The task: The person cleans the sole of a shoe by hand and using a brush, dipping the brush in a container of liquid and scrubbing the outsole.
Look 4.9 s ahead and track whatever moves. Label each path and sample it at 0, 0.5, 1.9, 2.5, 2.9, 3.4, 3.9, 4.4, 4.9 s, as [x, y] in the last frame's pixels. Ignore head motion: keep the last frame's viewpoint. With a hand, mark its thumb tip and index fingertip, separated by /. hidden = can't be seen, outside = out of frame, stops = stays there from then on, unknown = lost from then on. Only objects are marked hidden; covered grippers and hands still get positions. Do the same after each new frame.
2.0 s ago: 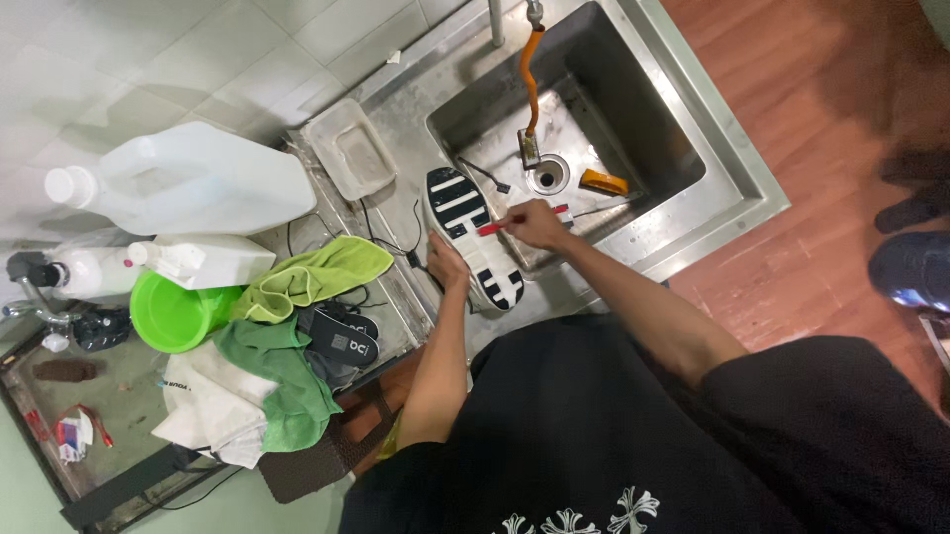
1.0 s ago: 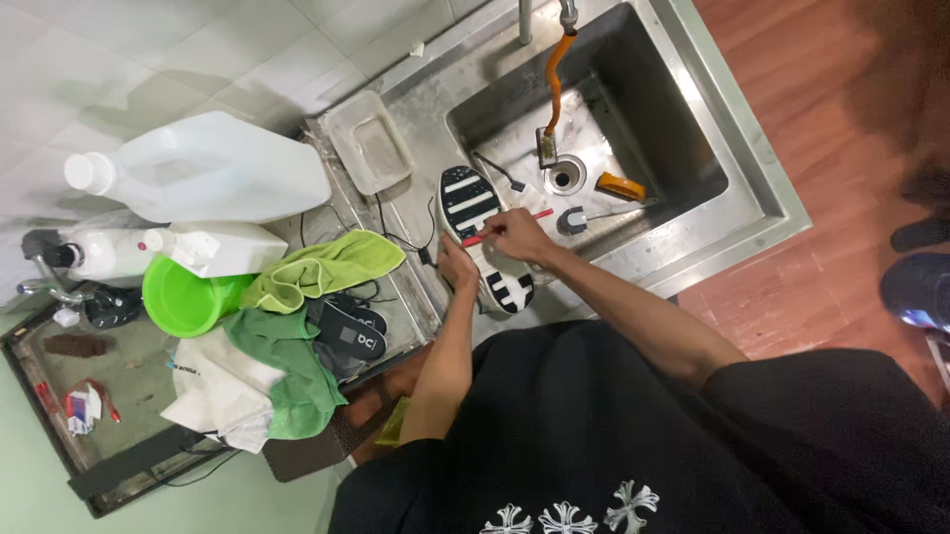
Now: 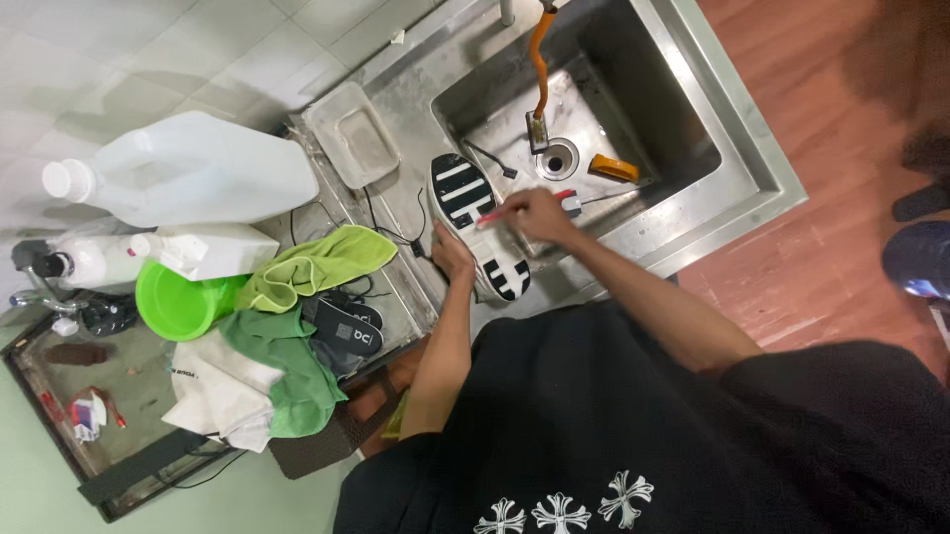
red toothbrush: [525, 208] [519, 229] [634, 229] [666, 244] [604, 235] [522, 266] [530, 272] [534, 267] [526, 255]
right hand: [503, 219]/[494, 215] [499, 243]/[492, 238] [620, 224]/[611, 212] [653, 238]/[645, 216] [589, 227]/[575, 213] [510, 262]/[505, 260] [515, 265]/[511, 264] [520, 265]/[511, 258] [513, 255]/[506, 251]

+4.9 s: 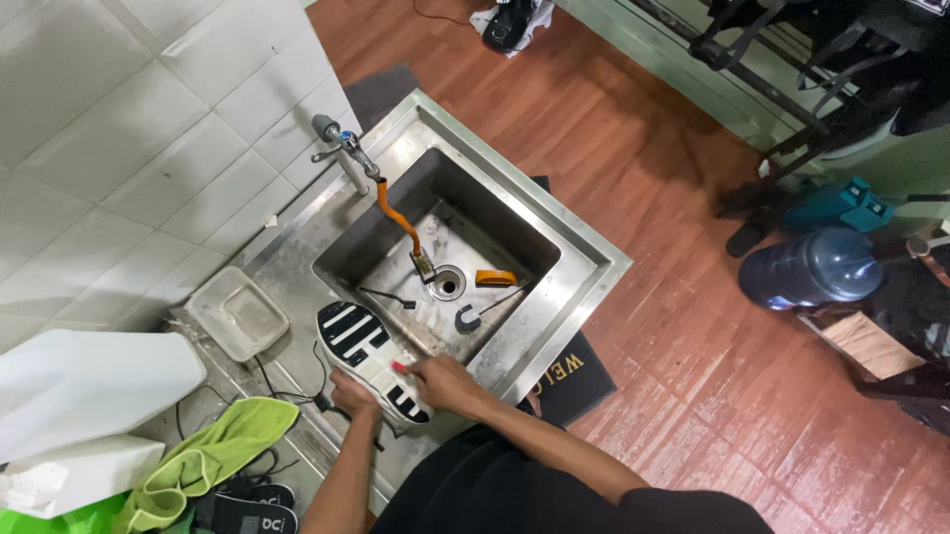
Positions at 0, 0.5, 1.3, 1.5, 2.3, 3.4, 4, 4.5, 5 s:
red toothbrush: [429, 380] [432, 380] [404, 374] [442, 412] [405, 370] [409, 346] [422, 347] [433, 370] [470, 339]
right hand: [416, 384]/[410, 382] [416, 385]/[420, 388] [395, 379]/[390, 374] [425, 410]/[419, 401] [392, 372]/[389, 372] [391, 365]/[386, 364] [403, 361]/[394, 358] [416, 384]/[413, 387] [443, 361]/[439, 359]

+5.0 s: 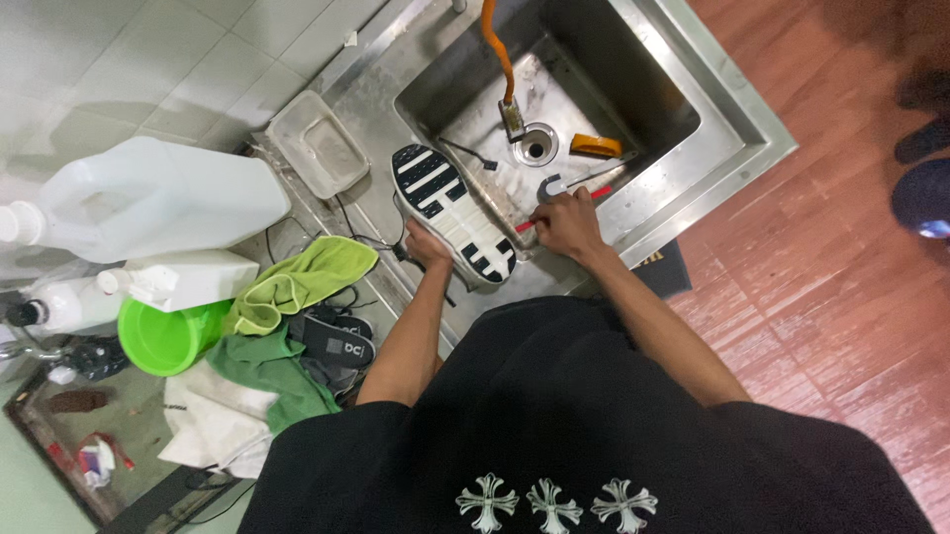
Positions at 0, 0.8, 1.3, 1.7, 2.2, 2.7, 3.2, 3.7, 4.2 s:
red toothbrush: [563, 209] [526, 233] [557, 232] [596, 223] [532, 255] [544, 247] [545, 253] [558, 243] [548, 241]
right hand: [528, 229]/[523, 226] [507, 246]/[501, 245] [539, 245]/[537, 244] [570, 228]/[566, 224] [512, 265]/[506, 262] [527, 259]/[515, 258] [530, 262]/[519, 261] [535, 257]/[527, 254] [528, 257]/[521, 254]

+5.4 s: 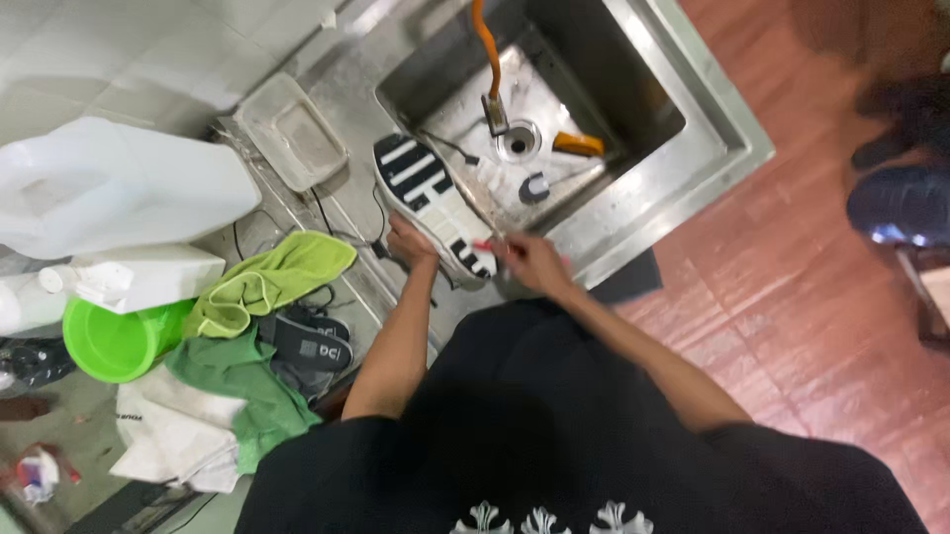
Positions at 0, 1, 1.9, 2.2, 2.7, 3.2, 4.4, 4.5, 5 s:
sneaker with black and white sole: [433, 208] [435, 203] [439, 208] [439, 229] [440, 218] [437, 223] [462, 218] [467, 216] [444, 214]
red toothbrush: [520, 254] [500, 250] outside [572, 129] [516, 101] [490, 3] [315, 136] [312, 139] [494, 176]
left hand: [393, 210]/[410, 214] [393, 211]/[410, 209] [396, 217]/[416, 215] [401, 215]/[421, 224] [409, 218]/[418, 232] [412, 221]/[416, 228] [403, 233]/[422, 226] [412, 228]/[426, 224] [397, 223]/[417, 223]
right hand: [498, 252]/[498, 250] [486, 250]/[484, 250] outside [554, 103]/[555, 104] [506, 97]/[501, 99] [471, 13]/outside [294, 136]/[294, 133] [300, 142]/[298, 141] [474, 174]/[470, 166]

